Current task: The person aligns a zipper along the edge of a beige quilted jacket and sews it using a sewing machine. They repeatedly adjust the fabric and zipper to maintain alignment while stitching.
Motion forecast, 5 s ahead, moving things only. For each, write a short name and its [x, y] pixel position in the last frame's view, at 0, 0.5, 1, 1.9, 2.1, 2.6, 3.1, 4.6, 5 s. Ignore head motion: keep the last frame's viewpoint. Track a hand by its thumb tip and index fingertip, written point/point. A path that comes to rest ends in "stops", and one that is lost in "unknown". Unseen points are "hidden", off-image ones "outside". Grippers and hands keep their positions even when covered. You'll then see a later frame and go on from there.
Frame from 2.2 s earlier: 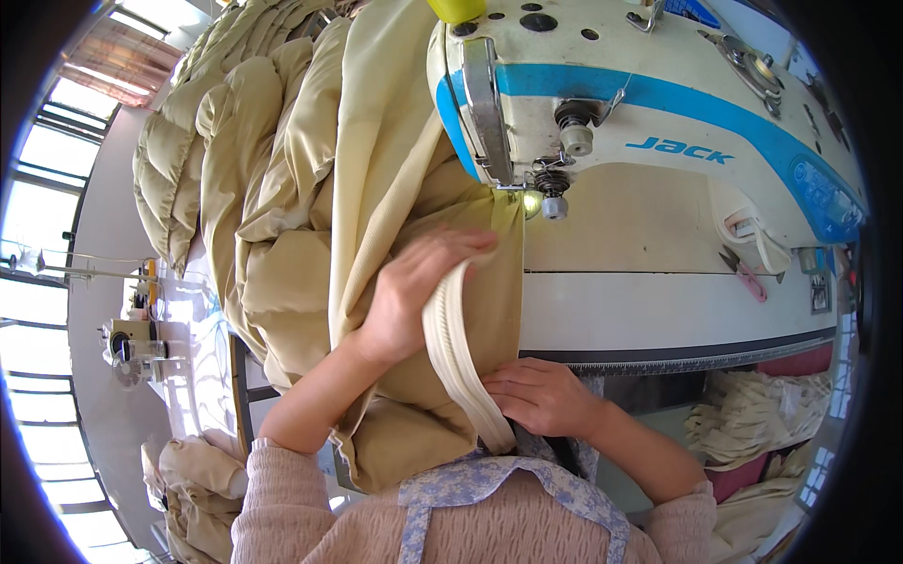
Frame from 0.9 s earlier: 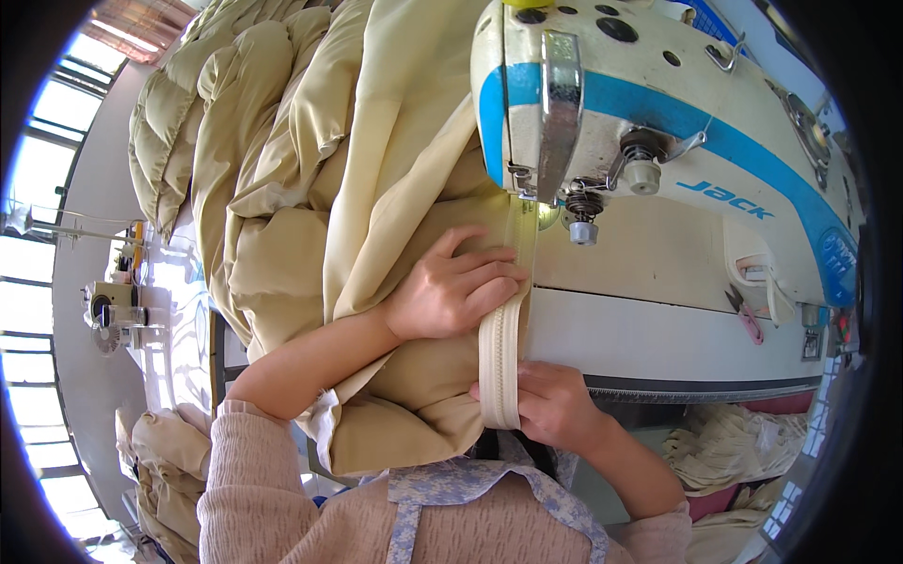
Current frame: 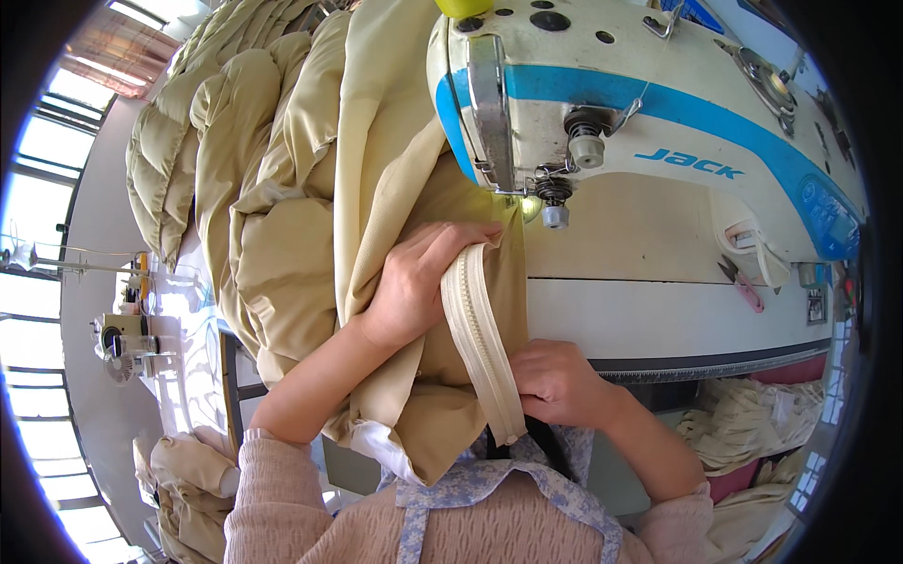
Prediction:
beige quilted jacket: [353, 226] [354, 224] [344, 204] [322, 244] [349, 231] [336, 235] [329, 234] [344, 232] [339, 231]
cream zipper: [473, 324] [505, 319] [502, 292] [514, 291] [514, 291] [514, 291] [498, 334] [482, 318] [508, 327]
left hand: [482, 261]/[483, 242] [503, 284]/[504, 273] [501, 240]/[512, 221] [369, 154]/[362, 131] [341, 158]/[354, 109] [462, 340]/[494, 308] [484, 336]/[510, 298] [484, 308]/[486, 287] [489, 319]/[503, 297]
right hand: [506, 402]/[498, 393] [498, 404]/[477, 397] [486, 352]/[466, 340] [357, 481]/[314, 427] [424, 469]/[387, 442] [478, 437]/[478, 406] [501, 437]/[487, 418] [494, 403]/[477, 377] [501, 390]/[485, 376]

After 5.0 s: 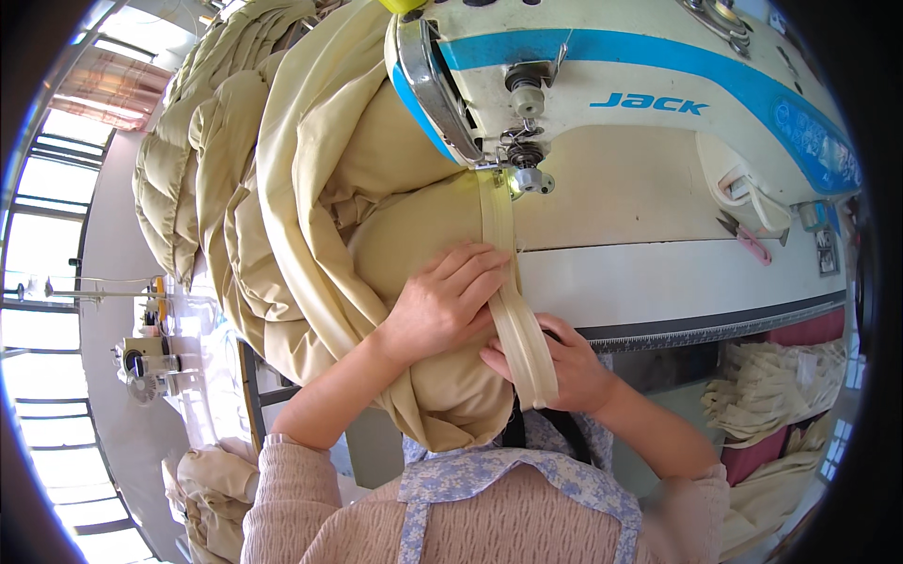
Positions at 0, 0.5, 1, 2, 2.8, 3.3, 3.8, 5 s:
beige quilted jacket: [339, 226] [344, 221] [347, 227] [341, 214] [335, 205] [348, 210] [347, 212] [338, 189]
cream zipper: [511, 303] [500, 282] [514, 287] [494, 266] [509, 246] [504, 225] [505, 228] [508, 210]
left hand: [491, 297]/[502, 272] [485, 284]/[503, 258] [493, 279]/[509, 254] [484, 267]/[499, 236] [493, 222]/[500, 206] [494, 314]/[516, 272] [486, 304]/[508, 282] [497, 248]/[509, 227]
right hand: [512, 368]/[492, 353] [524, 364]/[513, 350] [525, 369]/[516, 355] [511, 380]/[488, 365] [498, 337]/[492, 323] [502, 409]/[481, 394] [527, 366]/[511, 348] [529, 299]/[510, 287]

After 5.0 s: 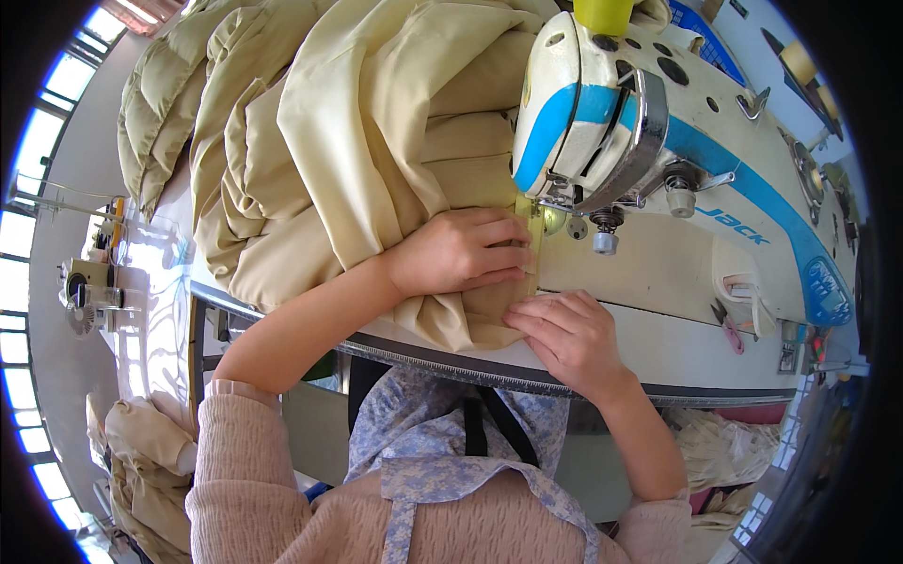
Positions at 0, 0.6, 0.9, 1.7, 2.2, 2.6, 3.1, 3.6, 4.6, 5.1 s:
beige quilted jacket: [360, 162] [361, 153] [362, 135] [358, 126] [356, 125] [353, 128] [327, 202] [339, 172] [316, 228] [319, 236]
cream zipper: [529, 240] [532, 230] [533, 233] [528, 219] [527, 217] [536, 179] [455, 286] [453, 266] [458, 269] [462, 256]
thin orange and white marking pen: hidden hidden hidden hidden hidden hidden hidden [743, 322] [611, 371] [487, 307]
left hand: [510, 275]/[529, 259] [507, 257]/[524, 249] [511, 232]/[523, 224] [514, 212]/[520, 200] [516, 209]/[522, 193] [459, 113]/[455, 107] [404, 263]/[403, 226] [417, 327]/[434, 282] [425, 342]/[446, 296] [429, 340]/[441, 278]
right hand: [528, 333]/[515, 320] [532, 324]/[521, 309] [536, 299]/[524, 285] [538, 272]/[528, 261] [536, 269]/[526, 256] [542, 263]/[534, 256] [398, 451]/[403, 445] [749, 341]/[754, 327] [641, 384]/[618, 362] [448, 310]/[447, 314]

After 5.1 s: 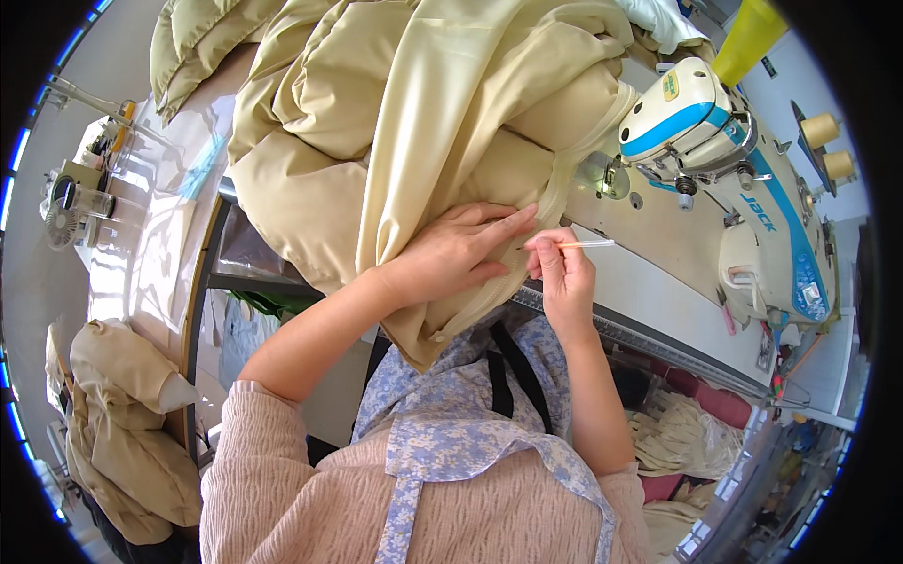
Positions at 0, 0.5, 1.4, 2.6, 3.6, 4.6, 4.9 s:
beige quilted jacket: [416, 148] [412, 157] [408, 151] [403, 160] [390, 123] [374, 124] [374, 129]
cream zipper: [553, 197] [554, 192] [545, 230] [560, 217] [478, 206] [520, 172] [519, 172]
thin orange and white marking pen: [570, 244] [555, 246] [592, 275] [544, 253] [582, 219] [526, 205] [523, 206]
left hand: [500, 271]/[533, 212] [503, 274]/[535, 208] [461, 303]/[475, 282] [459, 288]/[488, 270] [406, 229]/[429, 202] [444, 255]/[473, 229] [443, 252]/[472, 231]
right hand: [537, 240]/[528, 246] [523, 242]/[520, 249] [594, 265]/[564, 265] [516, 244]/[511, 256] [584, 230]/[571, 211] [501, 196]/[498, 203] [497, 197]/[495, 203]

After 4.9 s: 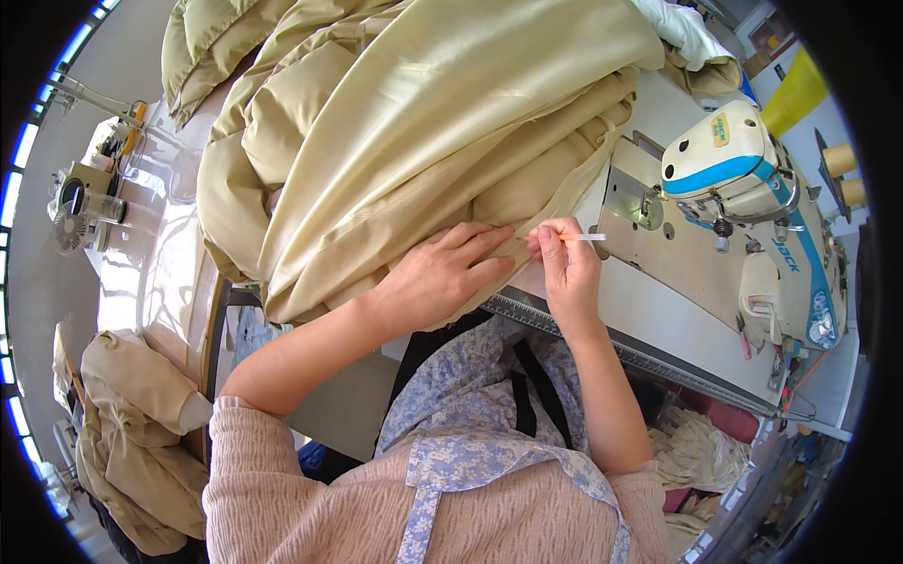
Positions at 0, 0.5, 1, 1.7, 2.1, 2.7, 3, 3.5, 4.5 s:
beige quilted jacket: [409, 148] [408, 149] [419, 141] [414, 121] [413, 117] [431, 119] [436, 119] [435, 119] [457, 94]
cream zipper: [560, 202] [559, 201] [553, 213] [512, 216] [522, 221] [532, 218] [535, 214] [533, 213] [515, 208]
thin orange and white marking pen: [563, 237] [559, 238] [602, 243] [590, 195] [568, 175] [610, 172] [608, 174] [596, 173] [708, 318]
left hand: [480, 281]/[511, 260] [478, 281]/[511, 260] [487, 268]/[508, 248] [486, 233]/[509, 205] [513, 209]/[524, 196] [517, 209]/[545, 182] [516, 210]/[545, 179] [517, 203]/[538, 175] [548, 159]/[566, 142]
right hand: [538, 228]/[534, 232] [533, 228]/[532, 233] [584, 227]/[569, 226] [572, 203]/[564, 187] [567, 168]/[555, 161] [594, 156]/[579, 166] [585, 159]/[575, 169] [574, 160]/[566, 171] [716, 322]/[702, 313]

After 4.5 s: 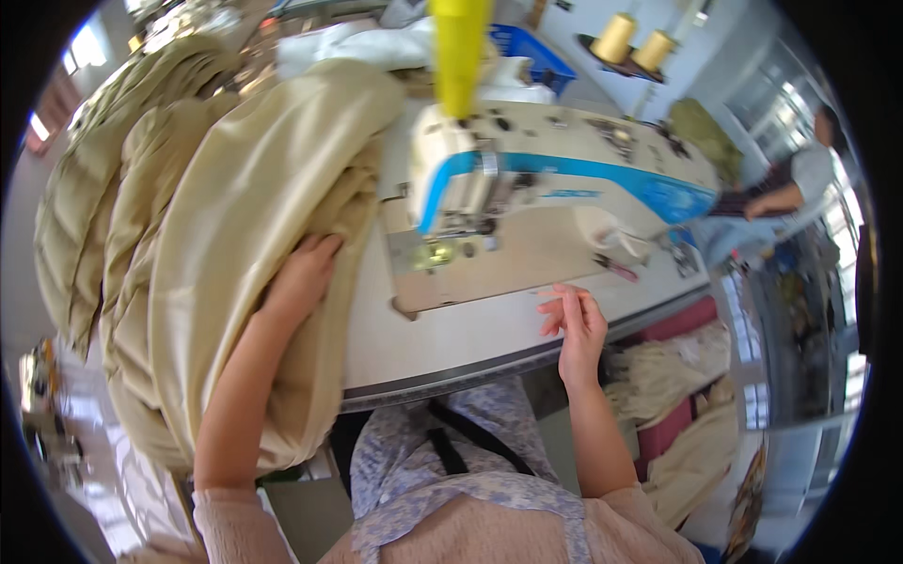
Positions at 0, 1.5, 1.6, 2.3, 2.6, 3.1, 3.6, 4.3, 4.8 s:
beige quilted jacket: [247, 254] [222, 247] [218, 251] [235, 290] [223, 297] [241, 298] [188, 370] [200, 353] [196, 355]
cream zipper: [339, 317] [343, 289] [339, 293] [336, 291] [299, 371] [251, 463] [272, 465] [276, 454] [287, 460]
left hand: [342, 261]/[351, 236] [328, 249]/[332, 241] [328, 251]/[332, 245] [235, 508]/[233, 498] [222, 484]/[218, 475] [179, 485]/[179, 476] [230, 442]/[237, 421] [226, 436]/[250, 413] [265, 453]/[279, 437]
right hand: [570, 292]/[554, 293] [317, 232]/[339, 248] [319, 223]/[340, 244] [311, 222]/[343, 229] [231, 541]/[176, 483] [279, 452]/[295, 436] [262, 459]/[271, 451] [271, 443]/[283, 440] [280, 446]/[292, 441]

